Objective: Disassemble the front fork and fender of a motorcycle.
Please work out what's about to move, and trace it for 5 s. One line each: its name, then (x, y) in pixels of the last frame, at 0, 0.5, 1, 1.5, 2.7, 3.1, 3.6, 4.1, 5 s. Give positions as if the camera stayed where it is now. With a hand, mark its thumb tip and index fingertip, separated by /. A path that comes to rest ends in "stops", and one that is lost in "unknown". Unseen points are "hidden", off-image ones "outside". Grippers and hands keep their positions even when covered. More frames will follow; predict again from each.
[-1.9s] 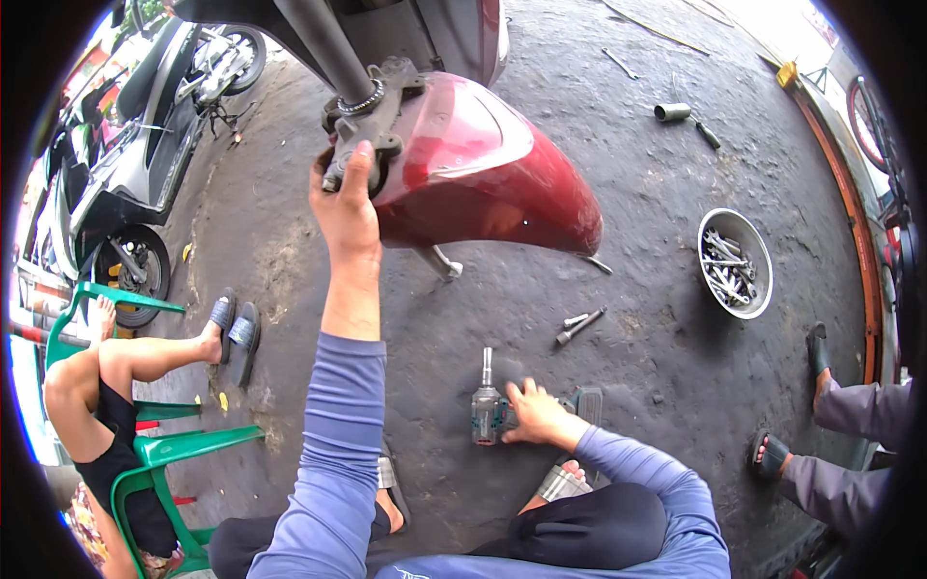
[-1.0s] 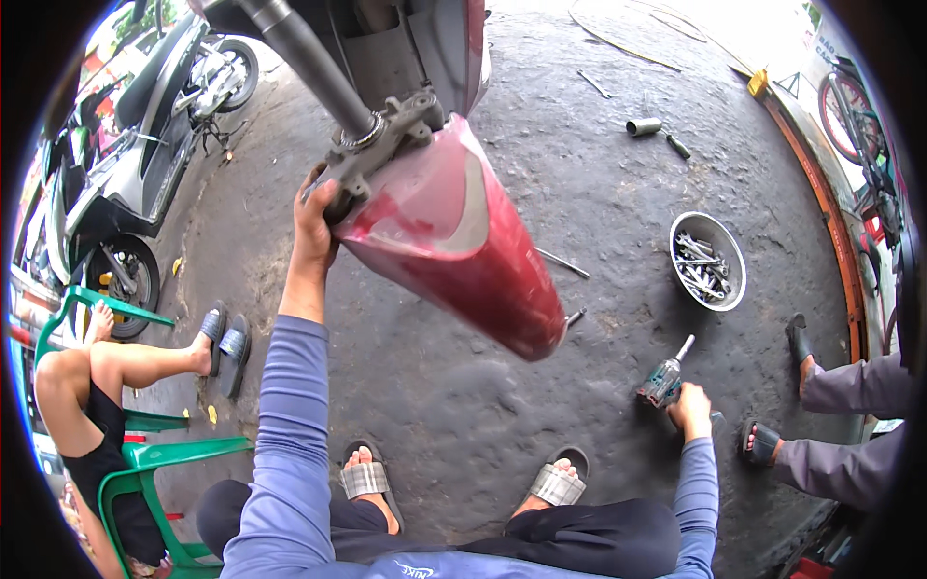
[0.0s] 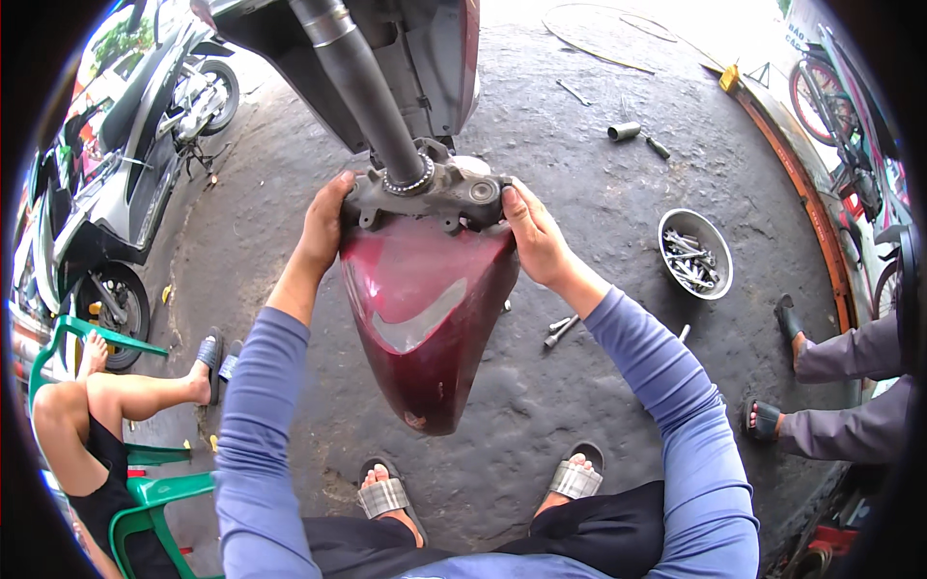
steering stem with red fender: (427, 246) (439, 244) (448, 237) (437, 234) (429, 248) (411, 273) (411, 278) (420, 280) (438, 289)
ball bearing ring: (408, 178) (425, 169) (413, 79) hidden hidden hidden hidden hidden hidden
thin dark seal ring: hidden hidden (448, 160) (429, 164) (436, 175) (404, 215) (405, 239) (422, 235) (438, 242)
left hand: (345, 175)/(366, 175) (367, 165)/(379, 166) (375, 158)/(385, 157) (364, 161)/(377, 163) (388, 157)/(400, 145) (404, 187)/(414, 185) (390, 207)/(397, 202) (393, 213)/(417, 202) (416, 213)/(422, 209)
right hand: (503, 189)/(481, 183) (425, 195)/(442, 102) (396, 99)/(423, 21) unknown

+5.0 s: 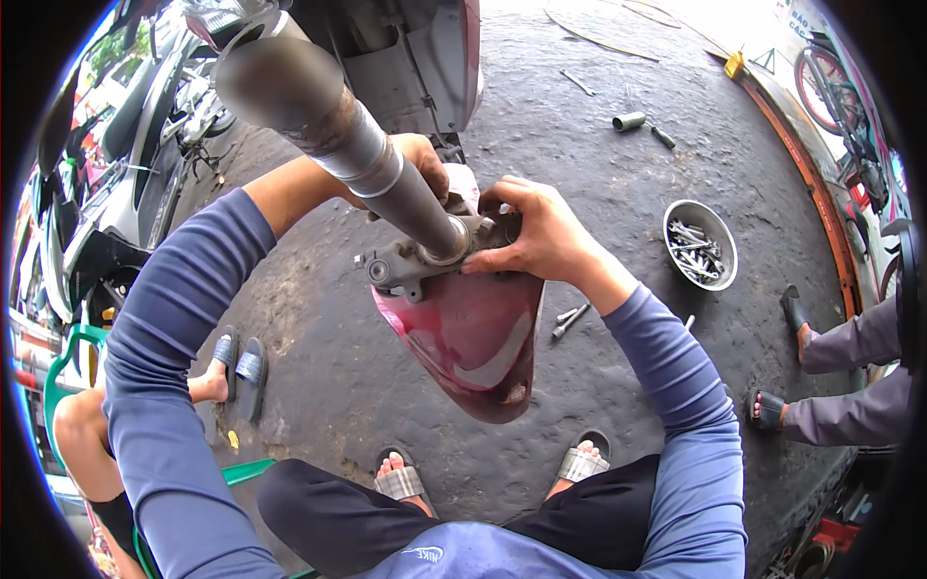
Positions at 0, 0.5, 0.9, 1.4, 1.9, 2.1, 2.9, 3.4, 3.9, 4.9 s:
steering stem with red fender: (449, 289) (453, 281) (452, 269) (449, 252) (454, 239) (456, 243) (457, 289) (445, 257) (441, 253) (493, 209)
thin dark seal ring: (448, 245) (444, 239) (443, 216) (440, 184) (403, 2) (408, 50) (433, 223) (563, 186) (507, 51) (533, 121)
silver fork leg with brake mounts: hidden hidden hidden hidden hidden hidden hidden (534, 263) (523, 234) hidden
left hand: (426, 218)/(431, 213) (418, 212)/(428, 210) (407, 221)/(419, 213) (412, 207)/(405, 179) (348, 2)/outside unknown
right hand: (470, 268)/(486, 212) (467, 260)/(484, 204) (463, 241)/(482, 187) (460, 217)/(481, 165) (465, 206)/(481, 164) (468, 204)/(486, 159) (441, 246)/(450, 186) (588, 186)/(591, 178) (528, 50)/(532, 57) (662, 393)/(685, 361)

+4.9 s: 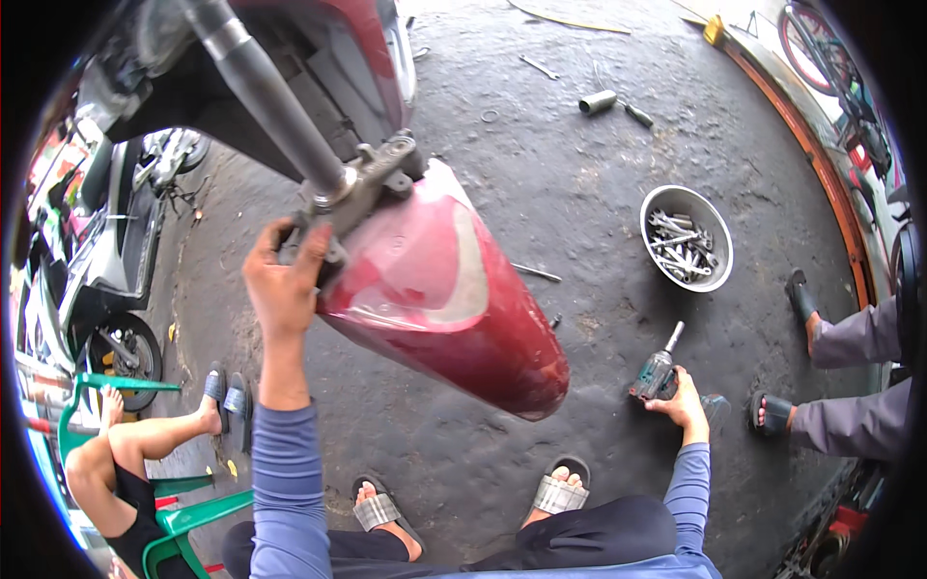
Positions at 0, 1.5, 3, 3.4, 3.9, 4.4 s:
steering stem with red fender: (398, 246) (435, 271) (389, 283) (384, 273) (387, 273) (380, 267)
teal cordless impact wrench: (666, 381) (416, 480) (509, 507) (522, 473) (506, 485) (506, 485)
left hand: (325, 228)/(307, 225) (412, 296)/(398, 234) (358, 340)/(324, 237) (345, 345)/(352, 254) (337, 307)/(359, 259) (354, 310)/(348, 251)
right hand: (650, 408)/(677, 369) (390, 466)/(393, 451) (512, 500)/(506, 484) (529, 458)/(524, 465) (323, 384)/(326, 378) (445, 372)/(479, 349)

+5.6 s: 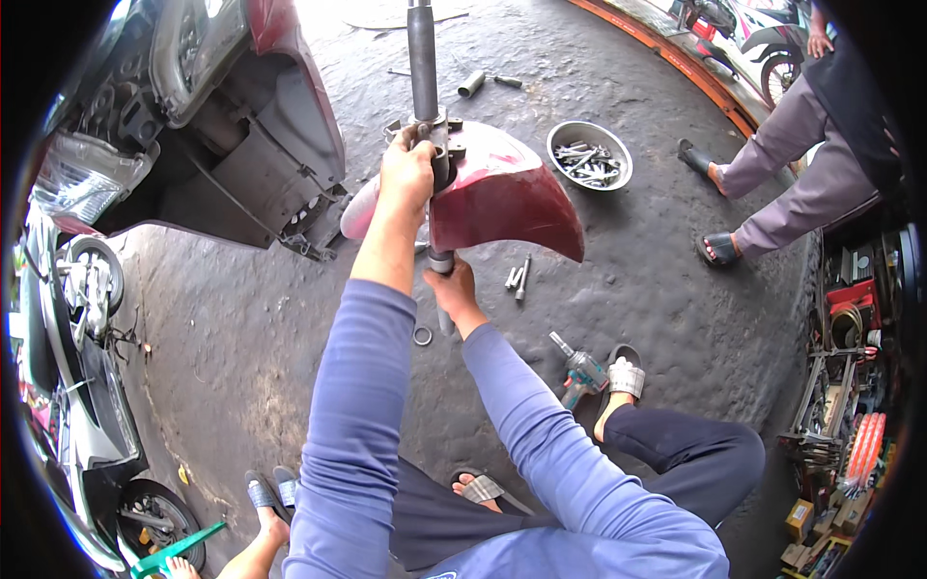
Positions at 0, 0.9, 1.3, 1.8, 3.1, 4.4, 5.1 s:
steering stem with red fender: (456, 174) (444, 187) (416, 236) (386, 257) (390, 304) (444, 229) (417, 248)
teal cordless impact wrench: (579, 379) (579, 379) (579, 379) (579, 379) (580, 300) (566, 294) (562, 311)
silver fork leg: (442, 268) (607, 323) (583, 232) (590, 249) stops
left hand: (430, 146)/(433, 126) (377, 170)/(381, 145) (340, 229)/(345, 198) (295, 253)/(305, 259) (298, 273)/(319, 289) (318, 171)/(327, 200) (342, 215)/(337, 240)
right hand: (426, 275)/(433, 271) (587, 319)/(589, 323) (572, 266)/(581, 254) (549, 385)/(557, 405) (583, 308)/(553, 320) (557, 291)/(532, 305) (549, 322)/(536, 332)

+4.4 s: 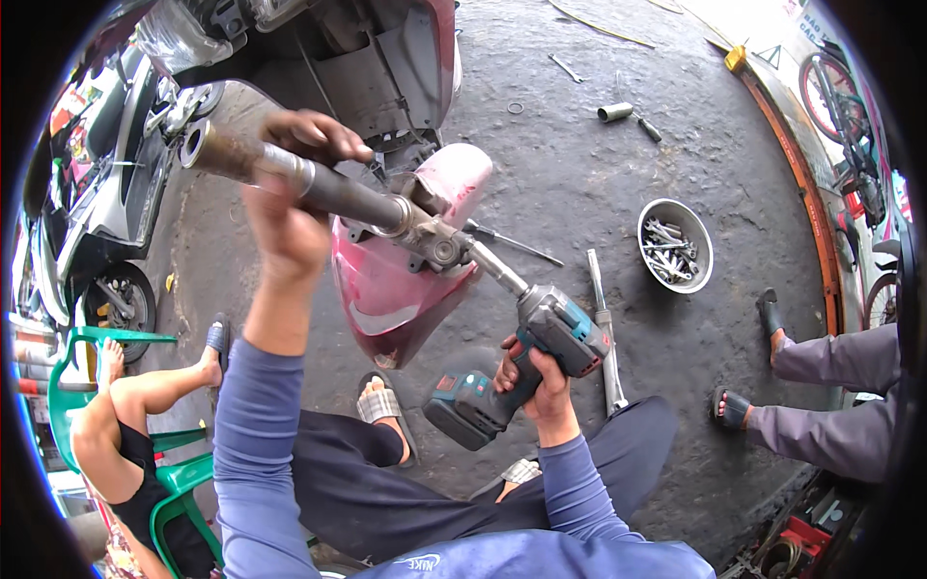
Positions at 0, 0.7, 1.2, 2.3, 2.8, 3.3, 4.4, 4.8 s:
steering stem with red fender: (410, 239) (404, 236) (417, 232) (407, 231) (406, 230) (411, 234) (306, 291) (323, 314)
teal cordless impact wrench: (532, 359) (523, 370) (530, 379) (518, 358) (543, 373) (550, 381) stops
silver fork leg with brake mounts: hidden hidden hidden (483, 250) (473, 250) hidden (533, 289) (611, 356)
steel clamp bolt: hidden hidden (454, 266) (444, 266) (463, 258) (473, 261) (526, 265) (538, 266)
left hand: (310, 138)/(329, 160) (356, 172)/(342, 192) (349, 166)/(339, 179) (324, 169)/(316, 178) (334, 161)/(327, 172) (354, 158)/(344, 169) (111, 291)/(122, 297) (369, 255)/(356, 256)
right hand: (534, 349)/(509, 344) (511, 369)/(498, 369) (517, 383)/(503, 366) (503, 362)/(494, 359) (551, 359)/(538, 360) (470, 298)/(485, 266) (559, 297)/(559, 275) (639, 367)/(635, 353)

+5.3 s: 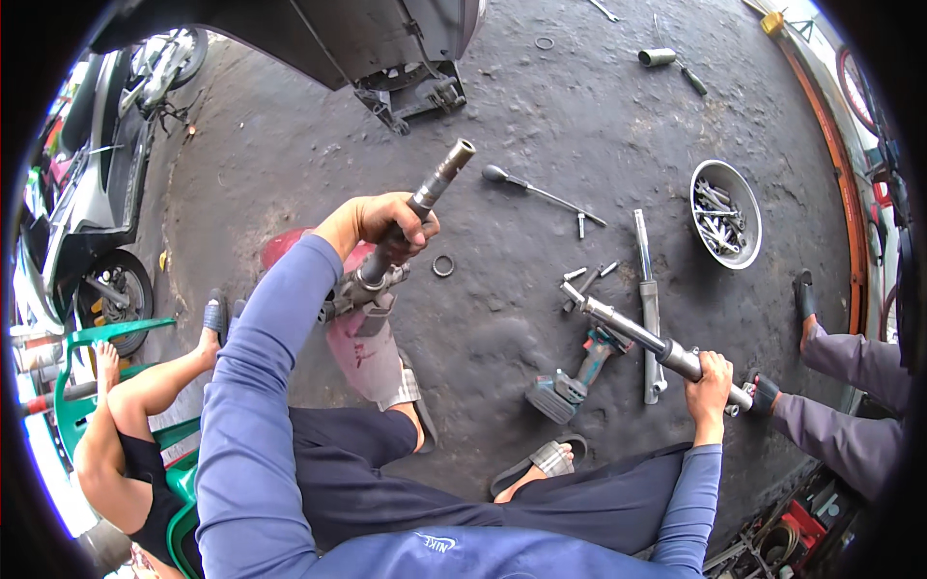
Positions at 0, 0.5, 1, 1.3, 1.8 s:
steering stem with red fender: (359, 297) (395, 259) (377, 219) (389, 216) (442, 240)
silver fork leg with brake mounts: (666, 352) (662, 365) (671, 379) (680, 374) (711, 361)
left hand: (417, 241)/(402, 233) (469, 211)/(457, 212) (481, 206)/(470, 200) (475, 203)/(462, 188) (671, 337)/(650, 342)
right hand: (691, 372)/(697, 360) (688, 393)/(694, 376) (690, 408)/(697, 392) (693, 409)/(702, 391) (706, 402)/(721, 393)

